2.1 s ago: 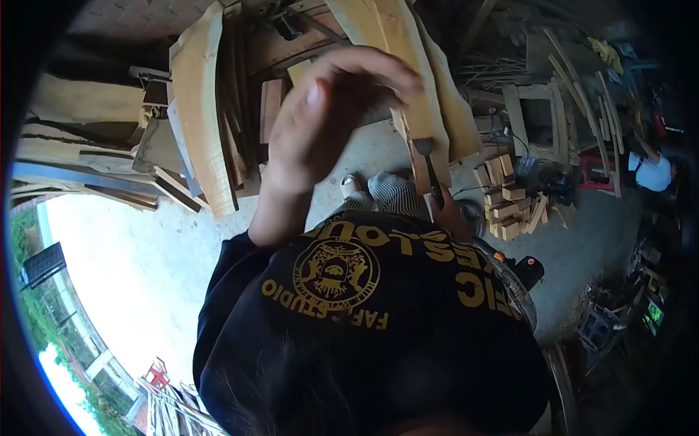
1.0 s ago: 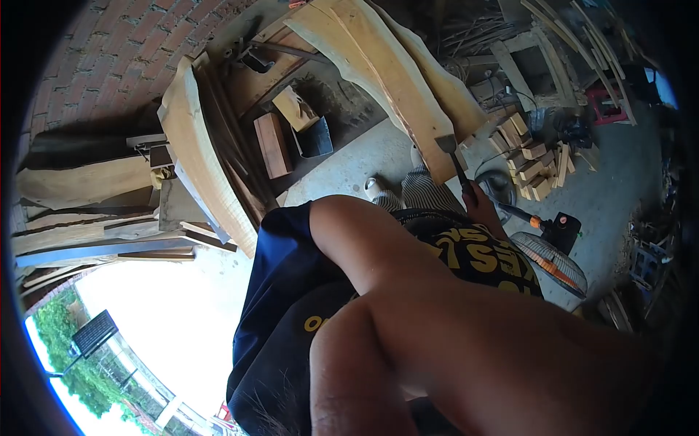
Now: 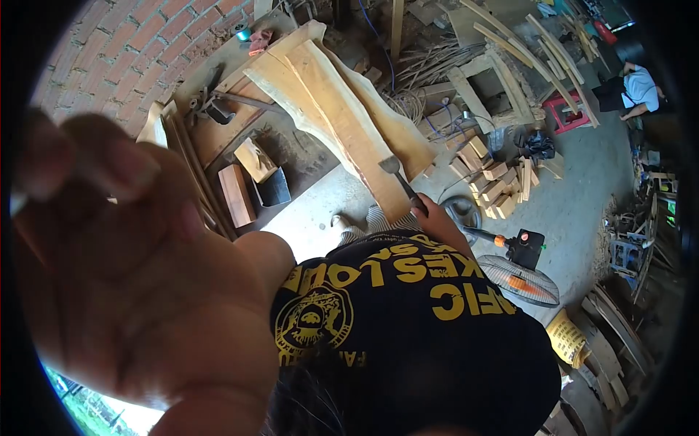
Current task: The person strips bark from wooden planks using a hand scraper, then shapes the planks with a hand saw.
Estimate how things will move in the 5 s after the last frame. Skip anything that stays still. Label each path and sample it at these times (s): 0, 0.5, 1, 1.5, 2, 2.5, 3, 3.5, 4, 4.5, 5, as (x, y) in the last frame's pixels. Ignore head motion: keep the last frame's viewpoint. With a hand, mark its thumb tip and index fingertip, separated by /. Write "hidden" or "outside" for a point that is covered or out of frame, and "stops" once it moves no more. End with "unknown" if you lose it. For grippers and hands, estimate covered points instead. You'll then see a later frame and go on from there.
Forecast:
metal hand scraper with dark handle: (404, 184) (404, 184) (413, 186) (422, 196) (400, 174) (397, 173) (403, 178) (363, 123) (376, 142) (353, 111) (349, 140)
right hand: (415, 210)/(420, 195) (415, 209)/(420, 194) (424, 221)/(433, 210) (437, 230)/(444, 221) (414, 195)/(420, 199) (407, 194)/(414, 195) (415, 200)/(422, 200) (375, 143)/(386, 147) (386, 161)/(396, 161) (361, 131)/(375, 133) (393, 203)/(396, 199)

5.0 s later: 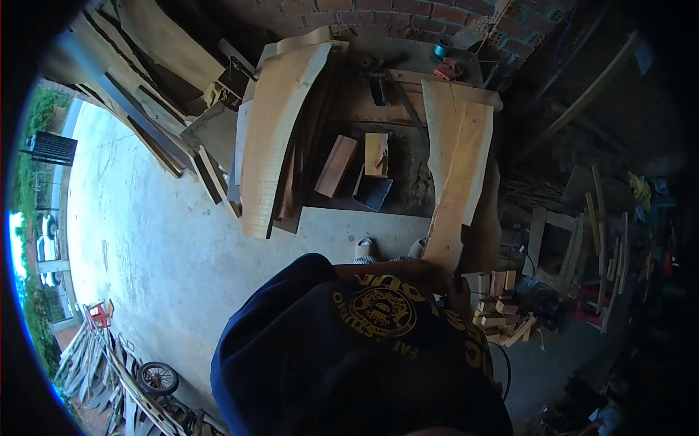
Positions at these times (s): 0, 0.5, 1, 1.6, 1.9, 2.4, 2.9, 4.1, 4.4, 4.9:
metal hand scraper with dark handle: (459, 211) (439, 235) (452, 253) (497, 276) (506, 249) (475, 242) (476, 247) (497, 259) (468, 274) (472, 190)
narrow live-edge plank: (461, 180) (386, 114) (259, 119) (253, 121) stops
wide live-edge wooden slab: (459, 169) (459, 169) (459, 169) (459, 169) (458, 175) (457, 170) (451, 179) stops
left hand: (435, 252)/(438, 257) (327, 185)/(334, 196) (230, 172)/(233, 185) (349, 187)/(345, 173) (446, 241)/(437, 238) (468, 231)/(464, 223) (446, 236)/(438, 232) (422, 238)/(412, 248) (438, 180)/(431, 169) (442, 164)/(432, 144)
right hand: (447, 280)/(449, 278) (423, 262)/(422, 263) (439, 273)/(439, 275) (484, 281)/(483, 285) (500, 252)/(495, 257) (457, 251)/(450, 250) (460, 259)/(459, 258) (480, 266)/(482, 271) (464, 293)/(467, 295) (473, 204)/(472, 216)

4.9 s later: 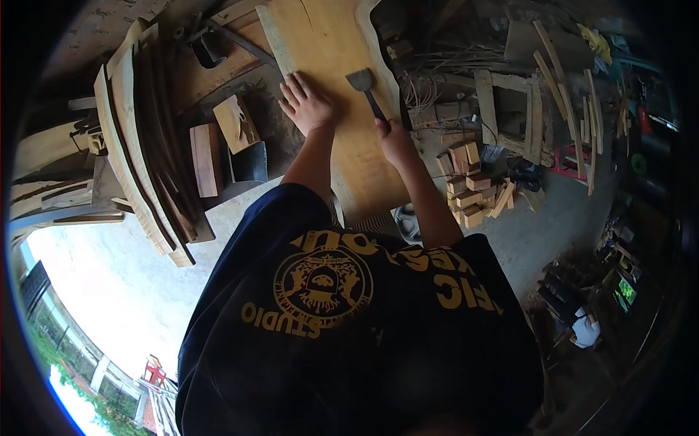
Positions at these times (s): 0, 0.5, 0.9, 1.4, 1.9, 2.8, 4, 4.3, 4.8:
metal hand scraper with dark handle: (371, 101) (380, 135) (365, 93) (379, 82) (373, 51) (369, 50) (390, 32) (393, 28) (392, 17)
right hand: (377, 120)/(384, 130) (386, 156)/(393, 167) (371, 111)/(379, 124) (384, 98)/(389, 113) (372, 59)/(371, 80) (369, 62)/(370, 76) (392, 33)/(388, 48) (397, 30)/(396, 48) (393, 23)/(393, 40)

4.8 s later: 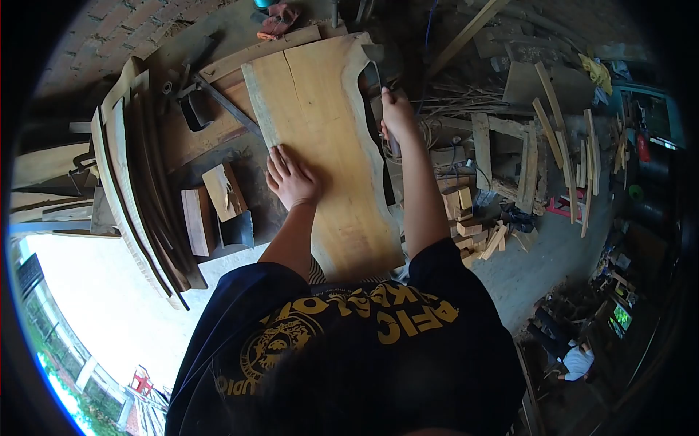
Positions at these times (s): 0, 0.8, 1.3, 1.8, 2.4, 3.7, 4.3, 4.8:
metal hand scraper with dark handle: (380, 83) (391, 72) (377, 93) (397, 217) (404, 264) (384, 245) (380, 230) (366, 211)
wide live-edge wooden slab: (325, 153) (325, 153) (325, 153) (325, 153) (325, 153) (329, 168) (328, 158) (326, 157)
left hand: (301, 163)/(277, 146) (301, 165)/(278, 147) (300, 162)/(278, 146) (300, 163)/(278, 146) (302, 161)/(279, 145) (340, 271)/(323, 258) (335, 266)/(325, 255) (332, 267)/(323, 259)
right hand: (381, 90)/(380, 109) (398, 79)/(402, 98) (385, 106)/(394, 109) (405, 237)/(411, 242) (409, 282)/(414, 284) (389, 266)/(393, 270) (385, 246)/(390, 253) (369, 225)/(378, 236)

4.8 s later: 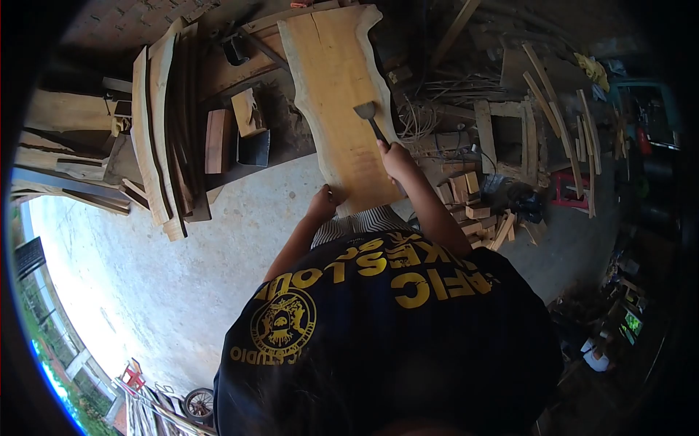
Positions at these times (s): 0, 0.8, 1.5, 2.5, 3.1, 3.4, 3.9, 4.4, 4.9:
metal hand scraper with dark handle: (376, 130) (341, 33) (347, 94) (310, 37) (297, 49) (297, 64) (292, 63) (294, 57) (290, 32)
wide live-edge wooden slab: (341, 104) (349, 108) (356, 103) (360, 99) (364, 98) (361, 97) (362, 95) (365, 92) (362, 90)
left hand: (341, 198)/(332, 192) (343, 199)/(333, 196) (345, 223)/(340, 222) (340, 210)/(337, 201) (344, 211)/(341, 199) (344, 210)/(341, 197) (346, 211)/(345, 204) stops
right hand: (378, 141)/(387, 158) (338, 32)/(345, 51) (345, 101)/(357, 120) (307, 39)/(317, 56) (295, 51)/(307, 68) (294, 67)/(307, 85) (290, 66)/(303, 82) (290, 60)/(303, 74) (285, 32)/(300, 46)

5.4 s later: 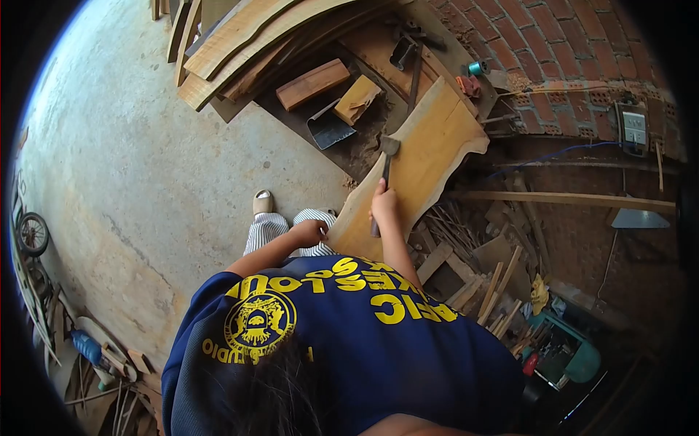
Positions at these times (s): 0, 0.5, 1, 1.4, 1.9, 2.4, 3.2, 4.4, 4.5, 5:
metal hand scraper with dark handle: (386, 172) (379, 180) (375, 182) (364, 194) (359, 199) (366, 187) (351, 210) (337, 257) (342, 251) (352, 257)
right hand: (380, 179)/(378, 196) (373, 190)/(374, 203) (368, 194)/(370, 206) (358, 204)/(362, 217) (352, 210)/(356, 220) (358, 197)/(361, 210) (344, 220)/(347, 228) (334, 269)/(335, 276) (337, 264)/(337, 272) (346, 269)/(344, 280)

